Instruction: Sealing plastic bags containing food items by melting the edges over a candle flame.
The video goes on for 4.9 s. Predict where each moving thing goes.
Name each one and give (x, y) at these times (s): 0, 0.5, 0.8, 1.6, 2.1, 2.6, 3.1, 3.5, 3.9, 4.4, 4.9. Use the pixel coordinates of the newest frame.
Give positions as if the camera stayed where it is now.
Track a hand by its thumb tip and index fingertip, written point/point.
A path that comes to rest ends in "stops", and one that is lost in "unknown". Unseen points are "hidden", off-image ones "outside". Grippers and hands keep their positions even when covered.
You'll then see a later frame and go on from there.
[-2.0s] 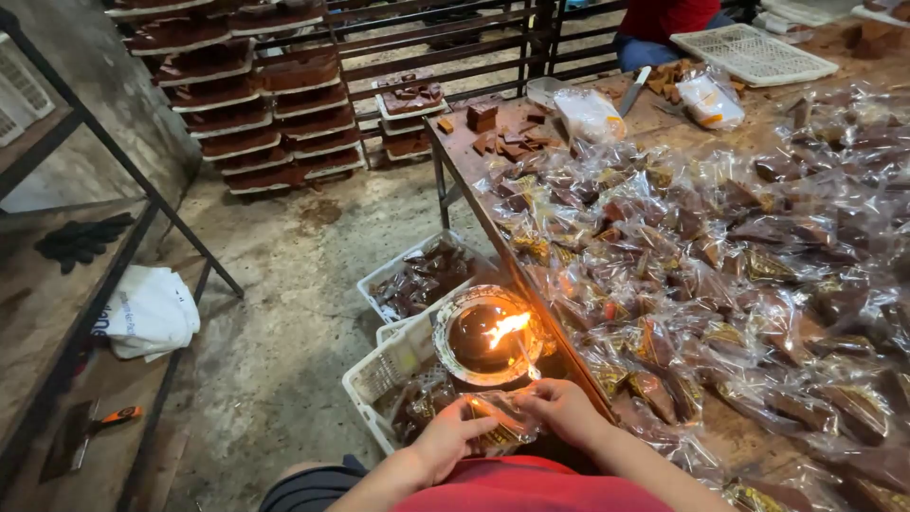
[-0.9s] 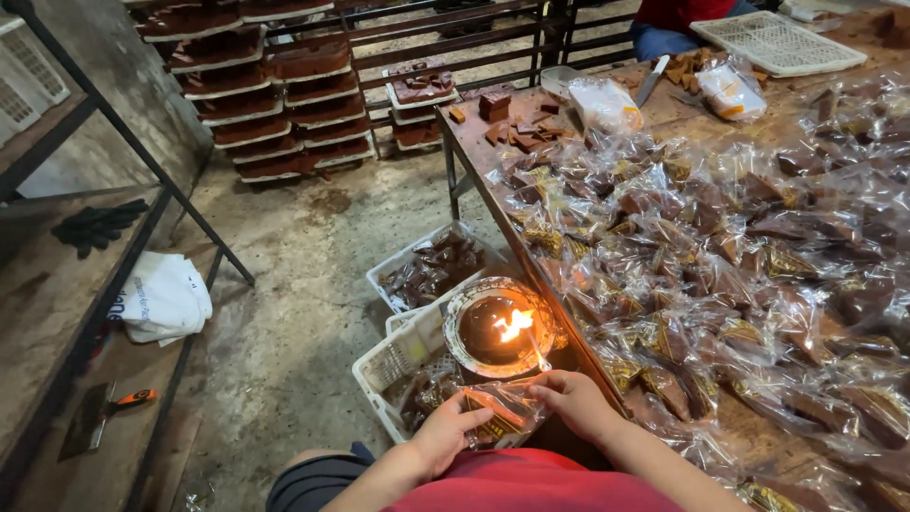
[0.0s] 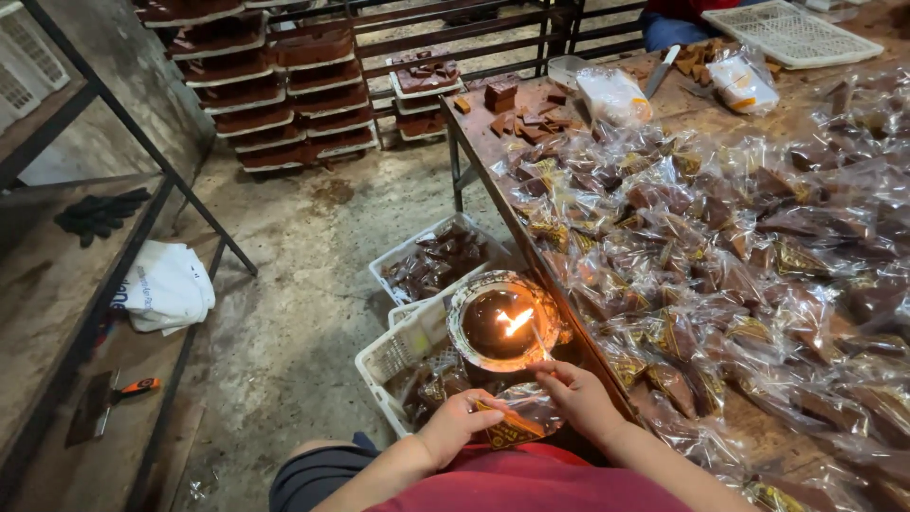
left hand: (502, 414)/(501, 410) (500, 412)/(503, 409) (500, 410)/(500, 410) (485, 390)/(481, 398) (484, 391)/(480, 400) (484, 391)/(480, 400) (488, 396)/(485, 402) (487, 397)/(482, 399) (509, 438)/(517, 390) (518, 425)/(518, 404) (521, 432)/(519, 404)
right hand: (537, 377)/(526, 372) (534, 384)/(523, 368) (526, 396)/(521, 358) (524, 390)/(536, 409) (524, 394)/(537, 410) (524, 398)/(536, 409) (522, 392)/(542, 412) (524, 396)/(540, 412) (518, 410)/(529, 415) (524, 390)/(516, 398) (519, 398)/(512, 421)

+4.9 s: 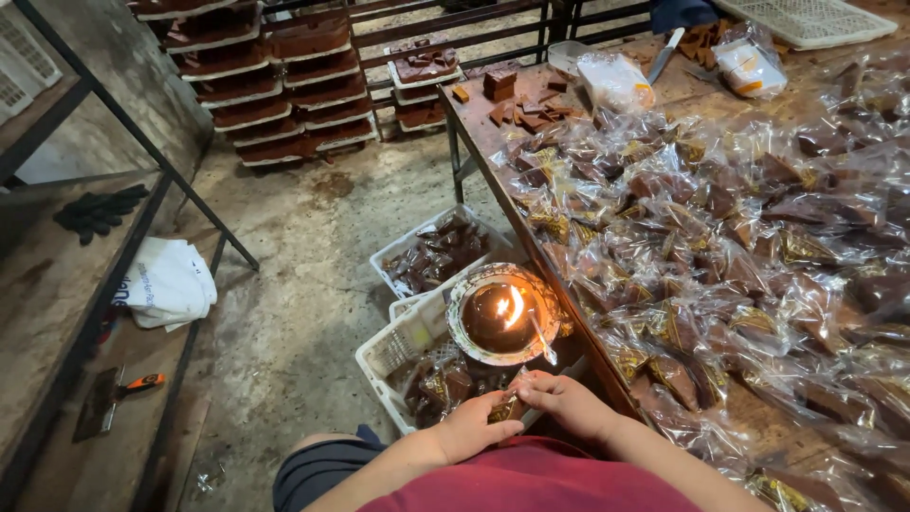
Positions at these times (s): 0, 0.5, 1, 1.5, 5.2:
clear bag of brown food with gold label: (508, 404) (511, 395) (511, 377) (509, 373) hidden
left hand: (521, 425)/(520, 397) (513, 418)/(512, 408) (518, 393)/(520, 393) (513, 362)/(522, 372) unknown
right hand: (518, 391)/(513, 414) (545, 356)/(537, 360) (578, 336)/(559, 334) (566, 338)/(554, 337) (617, 392)/(638, 357)

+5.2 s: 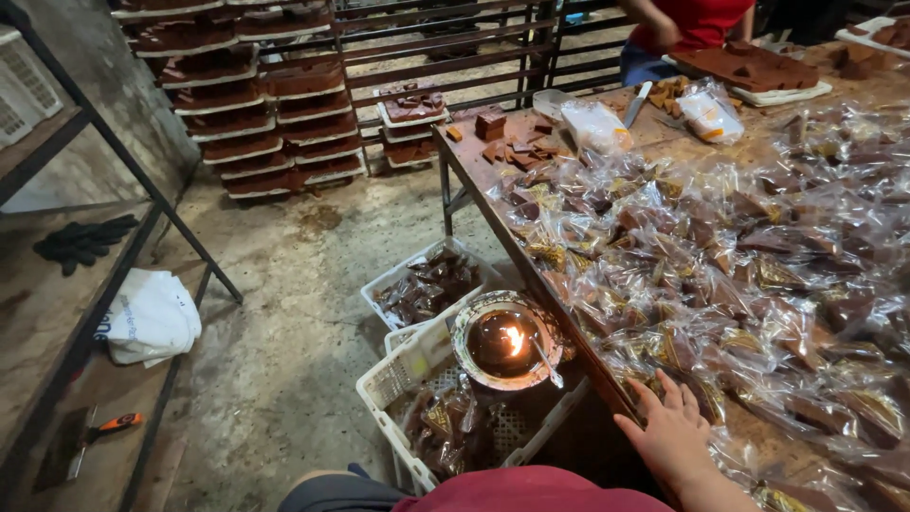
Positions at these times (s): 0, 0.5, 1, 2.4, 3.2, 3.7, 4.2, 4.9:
right hand: (616, 415)/(633, 381) (646, 401)/(661, 369) (643, 397)/(659, 369) (665, 409)/(665, 376) (642, 398)/(646, 372) (638, 401)/(641, 373) (639, 400)/(644, 373) (669, 377)/(694, 357)

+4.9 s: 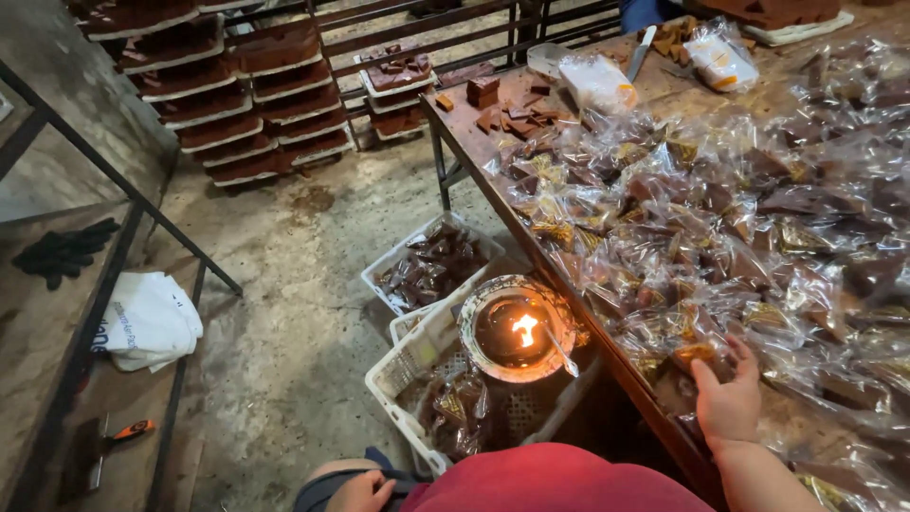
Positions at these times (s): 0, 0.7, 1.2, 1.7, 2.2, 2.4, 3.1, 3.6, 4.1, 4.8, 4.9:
clear bag of brown food with gold label: (697, 364) (527, 403) (527, 402) (530, 424) (536, 432) (527, 420) (530, 424) (521, 383) (540, 404) hidden hidden
left hand: (396, 482)/(383, 498) (541, 430)/(530, 377) (510, 400)/(513, 383) (525, 413)/(526, 417) (536, 435)/(538, 414) (538, 441)/(532, 425) (547, 439)/(541, 419) (522, 378)/(529, 392) (535, 412)/(533, 409) (488, 416)/(471, 409) (491, 417)/(480, 410)
right hand: (701, 363)/(727, 339) (553, 415)/(533, 374) (541, 392)/(545, 392) (546, 387)/(534, 379) (533, 403)/(550, 416) (551, 378)/(549, 388) (538, 411)/(523, 407) (581, 349)/(569, 352) (547, 378)/(543, 386) (668, 346)/(663, 304) (683, 354)/(666, 313)

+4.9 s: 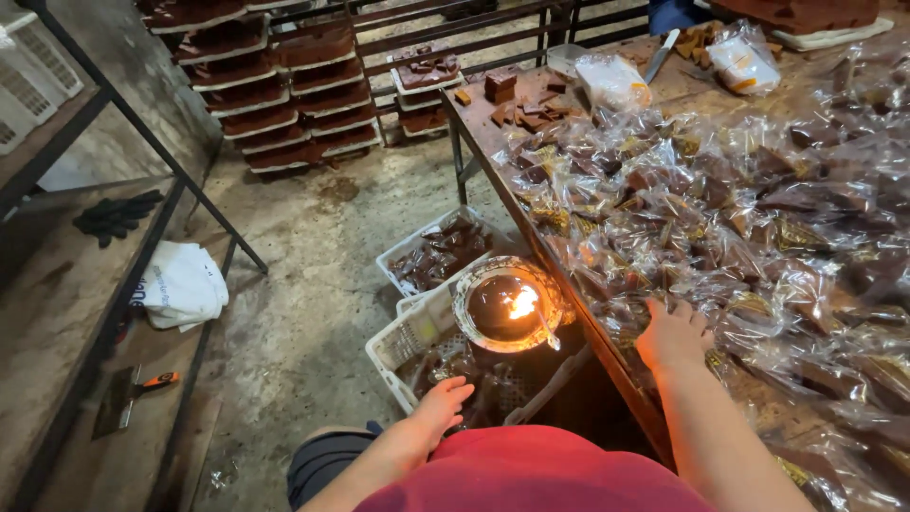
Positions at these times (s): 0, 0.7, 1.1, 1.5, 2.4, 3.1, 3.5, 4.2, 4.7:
clear bag of brown food with gold label: (658, 316) (486, 410) (487, 407) (481, 397) (493, 400) (505, 398) (507, 376) (523, 373) (486, 390)
left hand: (471, 385)/(464, 380) (472, 377)/(493, 379) (479, 393)/(477, 370) (472, 384)/(466, 357) (482, 387)/(478, 391) (494, 391)/(491, 369) (520, 373)/(522, 377) (518, 387)/(522, 379) (480, 373)/(483, 369)
right hand: (660, 337)/(650, 298) (515, 412)/(492, 378) (513, 379)/(511, 371) (514, 375)/(514, 385) (516, 373)/(513, 345) (516, 375)/(526, 388) (552, 331)/(544, 336) (525, 350)/(520, 362) (517, 360)/(531, 378)

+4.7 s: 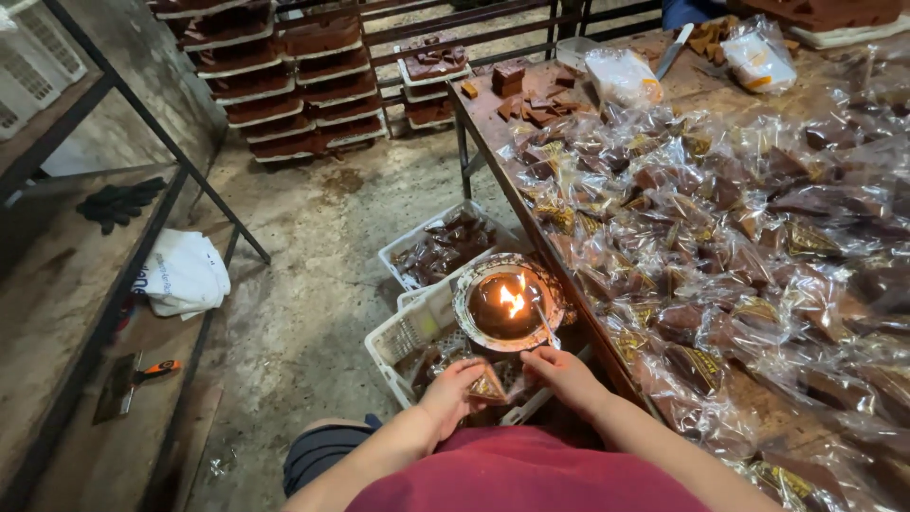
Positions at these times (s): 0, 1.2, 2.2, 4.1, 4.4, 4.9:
clear bag of dark brown food with gold label: (680, 323) (680, 323) (680, 323) (503, 401) (487, 398) (491, 401)
left hand: (483, 368)/(486, 364) (474, 378)/(470, 378) (471, 376)/(470, 378) (493, 385)/(492, 359) (484, 375)/(489, 366) (491, 384)/(491, 368)
right hand: (521, 356)/(534, 375) (519, 360)/(527, 375) (558, 322)/(556, 330) (514, 391)/(517, 395) (523, 360)/(524, 358) (520, 367)/(518, 363)

